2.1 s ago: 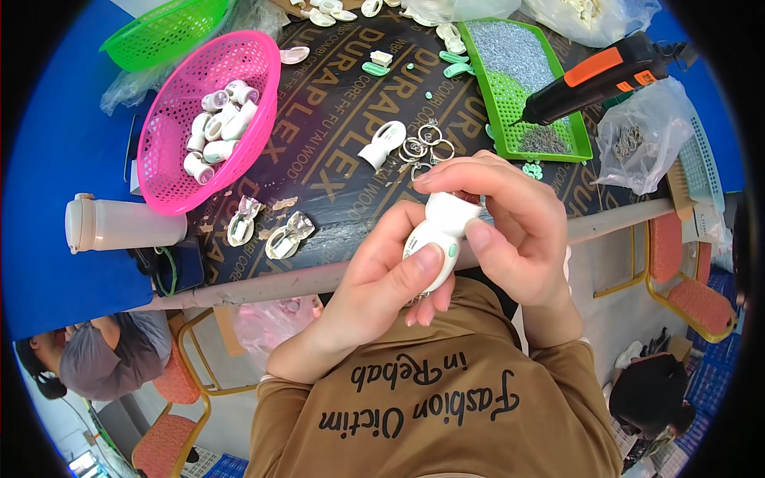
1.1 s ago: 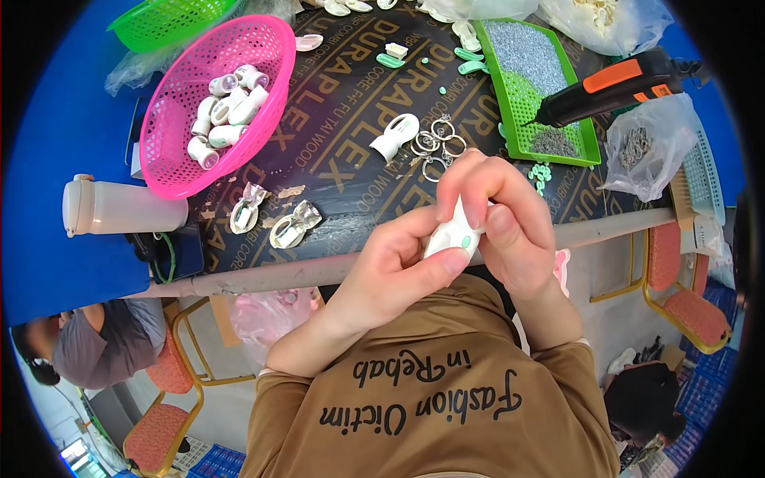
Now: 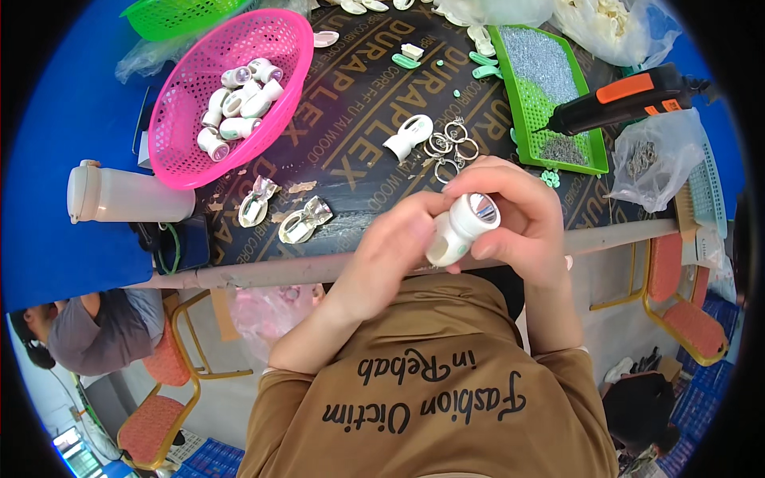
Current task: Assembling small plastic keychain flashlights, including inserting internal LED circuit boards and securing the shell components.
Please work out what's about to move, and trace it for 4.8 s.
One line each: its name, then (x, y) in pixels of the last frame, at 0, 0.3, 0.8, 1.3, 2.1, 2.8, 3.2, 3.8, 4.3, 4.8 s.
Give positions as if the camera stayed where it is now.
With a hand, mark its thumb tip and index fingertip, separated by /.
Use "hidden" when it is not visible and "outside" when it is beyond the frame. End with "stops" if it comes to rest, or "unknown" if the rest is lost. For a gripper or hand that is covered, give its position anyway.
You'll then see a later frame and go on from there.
white keychain flashlight with green trim: (460, 229) (459, 228) (455, 234) (457, 239) (457, 236) (467, 239) (393, 162) (197, 111) (209, 92) (209, 92)
white flashlight body with LED circuit: (305, 221) (305, 221) (305, 221) (305, 221) (305, 221) (305, 221) (305, 221) (305, 221) (314, 219) (430, 213)
left hand: (429, 212)/(463, 206) (460, 254)/(463, 214) (458, 262)/(459, 217) (459, 265)/(463, 216) (457, 262)/(459, 206) (460, 261)/(456, 244) (343, 154)/(419, 142) (178, 90)/(163, 73) (318, 238)/(307, 204) (428, 233)/(430, 180)
right hand: (473, 257)/(454, 192) (456, 261)/(452, 194) (458, 294)/(449, 203) (457, 300)/(449, 207) (459, 292)/(448, 204) (472, 240)/(448, 229) (554, 177)/(484, 132) (476, 217)/(466, 208) (474, 218)/(466, 214) (455, 215)/(449, 174)

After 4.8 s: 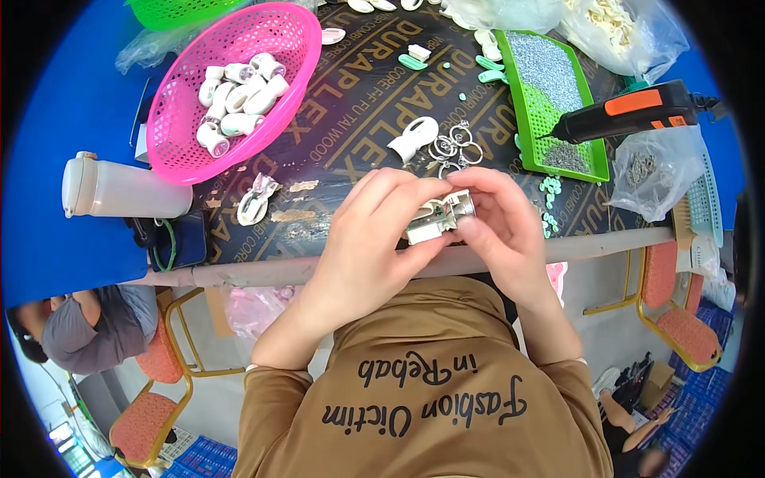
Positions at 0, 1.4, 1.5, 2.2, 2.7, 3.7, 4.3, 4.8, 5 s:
white flashlight body with LED circuit: (438, 217) (433, 222) (435, 221) (464, 211) (461, 219) (471, 233) (467, 232) stops
small mint green button: hidden hidden hidden (474, 229) (472, 238) (481, 246) (475, 252) (474, 250) (462, 246)
left hand: (434, 237)/(438, 184) (401, 219)/(406, 194) (404, 220)/(406, 194) (454, 257)/(444, 231) (451, 264)/(438, 242) (462, 284)/(462, 267) (460, 285)/(456, 264) stops
right hand: (462, 220)/(457, 179) (555, 210)/(558, 206) (555, 210)/(557, 205) (487, 238)/(496, 221) (488, 249)/(495, 230) (483, 259)/(492, 244) (478, 261)/(489, 249) stops

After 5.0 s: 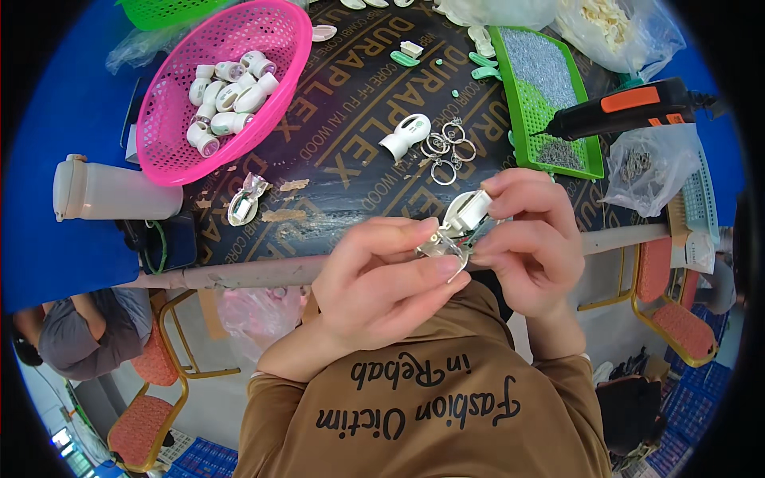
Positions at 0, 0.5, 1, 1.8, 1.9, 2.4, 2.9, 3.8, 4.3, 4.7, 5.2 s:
white flashlight body with LED circuit: (458, 227) (426, 217) (387, 200) (390, 202) (389, 202) (382, 207) (393, 187) (439, 214) (439, 212) (454, 230) (458, 231)
small mint green button: (455, 243) (427, 232) (388, 213) (392, 214) (391, 214) (383, 219) hidden hidden hidden (454, 246) (465, 246)
white plastic shell half: hidden hidden hidden hidden hidden (352, 38) (498, 206) (441, 207) (439, 204) (454, 223) (459, 224)
left hand: (452, 280)/(447, 262) (402, 253)/(387, 226) (367, 226)/(353, 201) (373, 227)/(364, 204) (371, 228)/(361, 204) (363, 230)/(351, 206) (372, 215)/(344, 173) (426, 246)/(388, 178) (415, 232)/(400, 180) (443, 267)/(415, 200) (427, 282)/(400, 180)
right hand: (469, 256)/(480, 244) (454, 252)/(468, 227) outside (346, 8)/outside (352, 14)/(353, 8) (372, 39)/(350, 19) (516, 217)/(504, 198) (487, 212)/(477, 190) (466, 231)/(450, 179) (468, 228)/(460, 191) (478, 228)/(466, 198)

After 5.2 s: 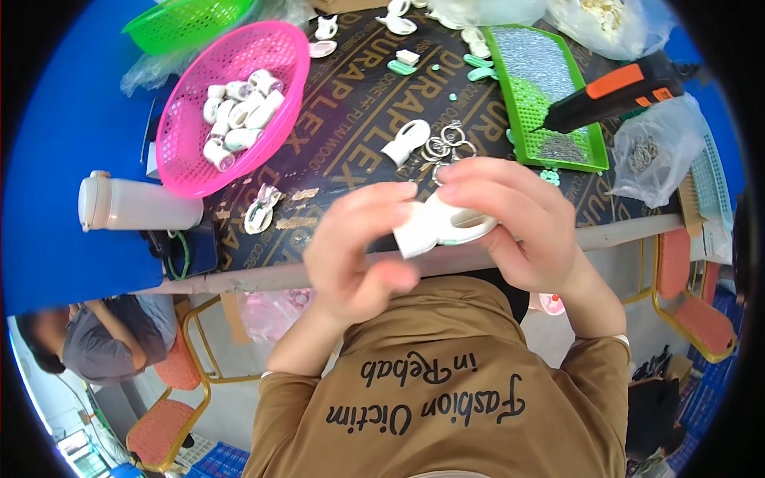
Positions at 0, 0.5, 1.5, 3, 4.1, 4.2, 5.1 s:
white flashlight body with LED circuit: (442, 228) (391, 250) (404, 197) (422, 161) (412, 174) (412, 172) (400, 222)
white plastic shell half: (442, 222) (393, 244) (405, 193) (424, 160) (414, 173) (414, 171) (403, 220)
metal key ring with chain: (464, 151) (464, 151) (481, 192) (449, 194) (431, 211) (431, 208) (447, 198)
left hand: (411, 277)/(385, 185) (409, 249)/(420, 224) (436, 206)/(420, 166) (446, 200)/(447, 147) (432, 209)/(438, 159) (429, 205)/(436, 156) (387, 193)/(429, 179)
right hand: (467, 226)/(446, 197) (489, 235)/(483, 209) (494, 190)/(491, 194) (441, 208)/(437, 177) (433, 221)/(444, 212) (429, 222)/(442, 211) (465, 210)/(471, 199)

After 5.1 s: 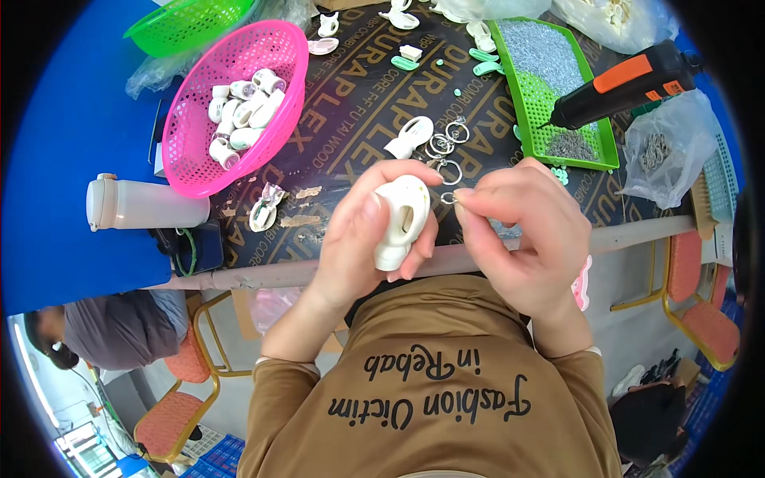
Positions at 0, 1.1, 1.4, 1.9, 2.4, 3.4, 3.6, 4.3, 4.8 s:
white flashlight body with LED circuit: (400, 222) (421, 243) (423, 248) (423, 238) (427, 239) (429, 249) (424, 244) (424, 250) (445, 204)
white plastic shell half: (403, 221) (424, 242) (426, 246) (423, 245) (429, 246) (427, 256) (422, 250) (426, 250) (443, 213)
metal key ring with chain: (449, 198) (451, 211) (454, 214) (457, 225) (460, 223) (461, 242) (461, 239) (460, 230) (463, 237)
left hand: (385, 194)/(432, 178) (403, 211)/(451, 201) (401, 220)/(447, 198) (427, 253)/(427, 202) (450, 258)/(427, 202) (429, 254)/(437, 221) (424, 247)/(432, 216) (403, 217)/(434, 206) (427, 221)/(427, 179)
right hand: (468, 210)/(473, 200) (462, 221)/(465, 218) (469, 218)/(473, 217) (472, 231)/(502, 242) (475, 228)/(510, 243) (481, 234)/(511, 224) (470, 239)/(492, 236) (458, 236)/(474, 206) (473, 210)/(465, 167)

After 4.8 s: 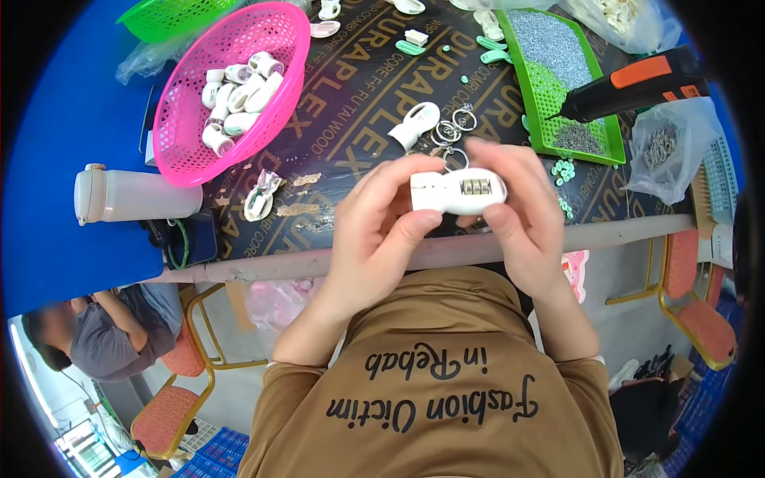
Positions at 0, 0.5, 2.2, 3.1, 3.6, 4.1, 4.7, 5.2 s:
white flashlight body with LED circuit: (458, 192) (461, 215) (462, 239) (463, 213) (438, 196) (442, 233) (433, 282) (412, 221)
small mint green button: hidden hidden (438, 246) (440, 221) hidden hidden hidden hidden
white plastic shell half: (455, 202) (459, 225) (464, 233) (463, 205) (434, 204) (448, 238) (435, 282) (414, 224)
left hand: (438, 209)/(438, 165) (455, 232)/(442, 186) (456, 250)/(455, 202) (455, 231)/(456, 190) (446, 221)/(443, 168) (433, 284)/(436, 210) (442, 301)/(451, 260) (416, 236)/(415, 202)
right hand: (487, 199)/(480, 154) (481, 227)/(474, 180) (504, 229)/(454, 222) (496, 209)/(459, 186) (452, 234)/(459, 178) (472, 221)/(455, 197) (408, 232)/(385, 227) (397, 50)/(395, 42)

